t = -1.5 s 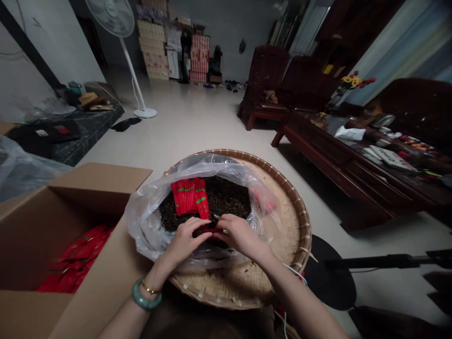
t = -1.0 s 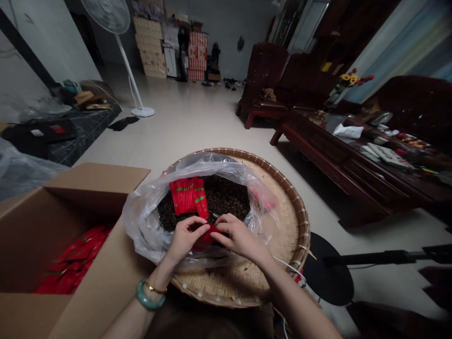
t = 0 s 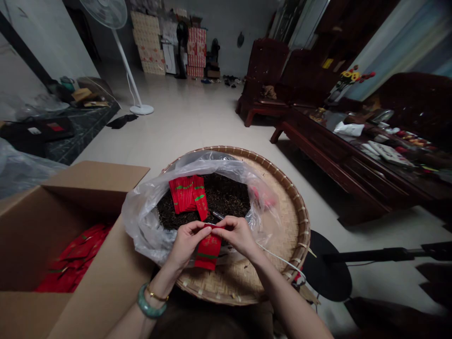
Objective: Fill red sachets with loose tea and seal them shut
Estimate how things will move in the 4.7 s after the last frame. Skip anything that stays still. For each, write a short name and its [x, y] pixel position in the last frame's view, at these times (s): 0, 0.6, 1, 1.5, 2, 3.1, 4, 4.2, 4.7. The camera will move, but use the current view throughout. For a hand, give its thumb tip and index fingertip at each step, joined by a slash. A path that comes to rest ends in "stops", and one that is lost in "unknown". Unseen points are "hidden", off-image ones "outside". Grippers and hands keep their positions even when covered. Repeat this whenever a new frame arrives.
red tea sachet with green stripe: [208, 249] [208, 254] [206, 248] [196, 243] [201, 242] [204, 244] [199, 243] [204, 244] [157, 234]
black corded handheld heat sealer: [223, 219] [223, 219] [223, 219] [226, 221] [220, 221] [221, 219] [223, 225] [219, 237] [219, 237]
left hand: [212, 228]/[210, 230] [221, 250]/[220, 243] [222, 246]/[218, 240] [210, 236]/[208, 230] [214, 238]/[211, 234] [218, 242]/[214, 237] [212, 239]/[209, 234] [216, 244]/[212, 239] [159, 222]/[160, 216]
right hand: [211, 230]/[212, 231] [201, 232]/[210, 235] [212, 215]/[214, 223] [223, 228]/[224, 221] [213, 233]/[214, 217] [214, 225]/[214, 219] [218, 230]/[222, 217] [211, 219]/[209, 215] [210, 206]/[205, 206]

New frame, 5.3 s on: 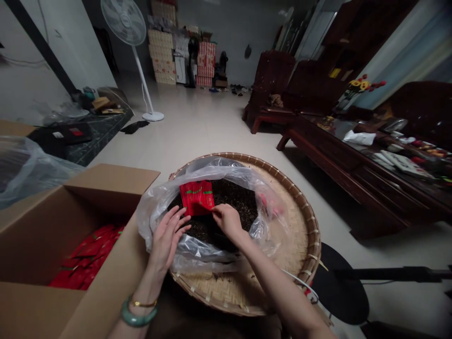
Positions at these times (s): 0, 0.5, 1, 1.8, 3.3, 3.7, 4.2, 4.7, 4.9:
red tea sachet with green stripe: [209, 202] [209, 226] [211, 229] [213, 233] [207, 225] stops
left hand: [178, 213]/[179, 206] [210, 230]/[202, 213] [211, 233]/[208, 222] [203, 224]/[210, 221] [206, 230]/[205, 216] stops
right hand: [214, 214]/[209, 214] [222, 220]/[220, 203] [222, 218]/[223, 218] [224, 227]/[210, 231] [225, 218]/[218, 213] [225, 216]/[220, 214] [228, 217]/[222, 211] [237, 201]/[232, 200] [238, 202]/[232, 198]

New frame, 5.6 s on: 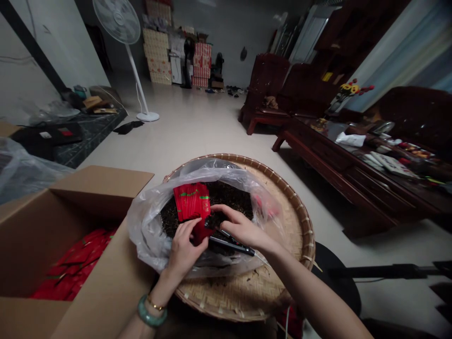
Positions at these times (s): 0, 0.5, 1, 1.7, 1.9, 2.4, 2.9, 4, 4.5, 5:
right hand: [222, 227]/[208, 211] [218, 233]/[202, 222] [224, 221]/[217, 208] [221, 213]/[217, 210] [220, 216]/[217, 210] [228, 207]/[226, 206] [211, 225]/[204, 220] [210, 227]/[201, 215] [210, 223]/[205, 213] [207, 226]/[203, 223]

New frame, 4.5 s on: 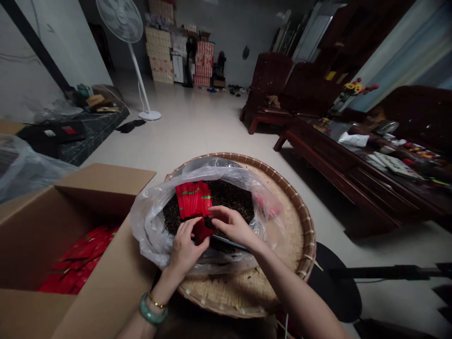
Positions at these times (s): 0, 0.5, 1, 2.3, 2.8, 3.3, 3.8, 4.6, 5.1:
red tea sachet with green stripe: [203, 229] [202, 230] [203, 230] [210, 232] [204, 240] [205, 246] [208, 243] [214, 248] [215, 243]
left hand: [204, 234]/[202, 219] [206, 233]/[203, 218] [205, 234]/[201, 220] [214, 245]/[212, 238] [204, 246]/[207, 239] [206, 247]/[211, 243] [215, 254]/[213, 247] [223, 249]/[219, 242] [223, 249]/[220, 237]
right hand: [212, 221]/[207, 211] [209, 224]/[205, 221] [212, 220]/[205, 208] [218, 214]/[218, 213] [215, 255]/[209, 246] [208, 255]/[211, 248] [212, 250]/[213, 244] [213, 238]/[221, 244] [210, 228]/[218, 234]

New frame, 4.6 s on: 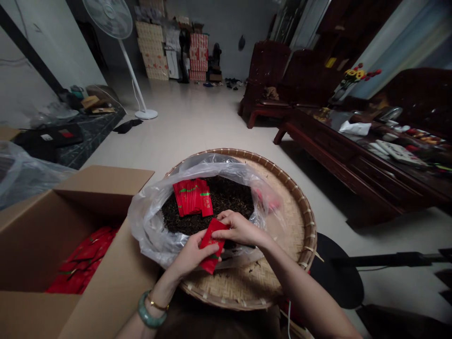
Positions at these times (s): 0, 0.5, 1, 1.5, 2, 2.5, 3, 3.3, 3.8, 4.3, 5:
red tea sachet with green stripe: [213, 245] [214, 239] [200, 232] [197, 231] [199, 233] [202, 232] [202, 228] [205, 229] [203, 231] [203, 233] [204, 235]
left hand: [221, 245]/[218, 238] [222, 245]/[219, 234] [208, 235]/[208, 226] [199, 234]/[201, 213] [193, 230]/[202, 229] [193, 231]/[201, 229] [193, 224]/[202, 229] [202, 226]/[205, 227] [198, 227]/[203, 229] [198, 232]/[203, 230] [196, 243]/[204, 237]
right hand: [211, 235]/[220, 241] [208, 225]/[217, 231] [213, 237]/[204, 231] [201, 233]/[198, 231] [228, 211]/[218, 208] [239, 208]/[235, 205] [236, 202]/[236, 200] [229, 206]/[230, 201] [212, 221]/[204, 216] [210, 231]/[204, 217] [209, 240]/[200, 234]

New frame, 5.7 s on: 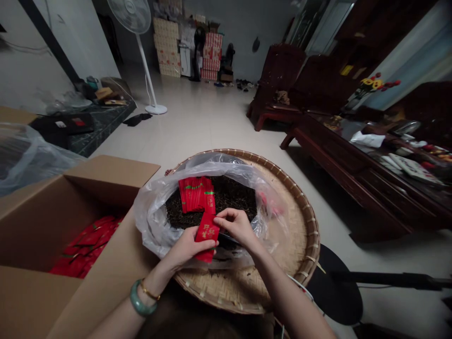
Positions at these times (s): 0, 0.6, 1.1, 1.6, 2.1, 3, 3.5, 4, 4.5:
red tea sachet with green stripe: [206, 237] [210, 243] [202, 237] [203, 241] [201, 268] [204, 257] [200, 252] [200, 251] [203, 249]
black corded handheld heat sealer: [230, 242] [230, 242] [230, 242] [229, 234] [228, 232] [226, 232] stops
left hand: [218, 242]/[214, 234] [213, 260]/[211, 248] [212, 233]/[211, 232] [212, 247]/[209, 236] [206, 267]/[214, 257] [210, 260]/[218, 247] [210, 261]/[212, 243] [211, 256]/[214, 239] [210, 255]/[212, 239]
right hand: [213, 219]/[214, 220] [206, 222]/[219, 231] [222, 222]/[224, 217] [226, 242]/[226, 229] [227, 240]/[226, 223] [217, 259]/[218, 259] [216, 254]/[212, 256] [219, 248]/[214, 247] [242, 205]/[239, 195]

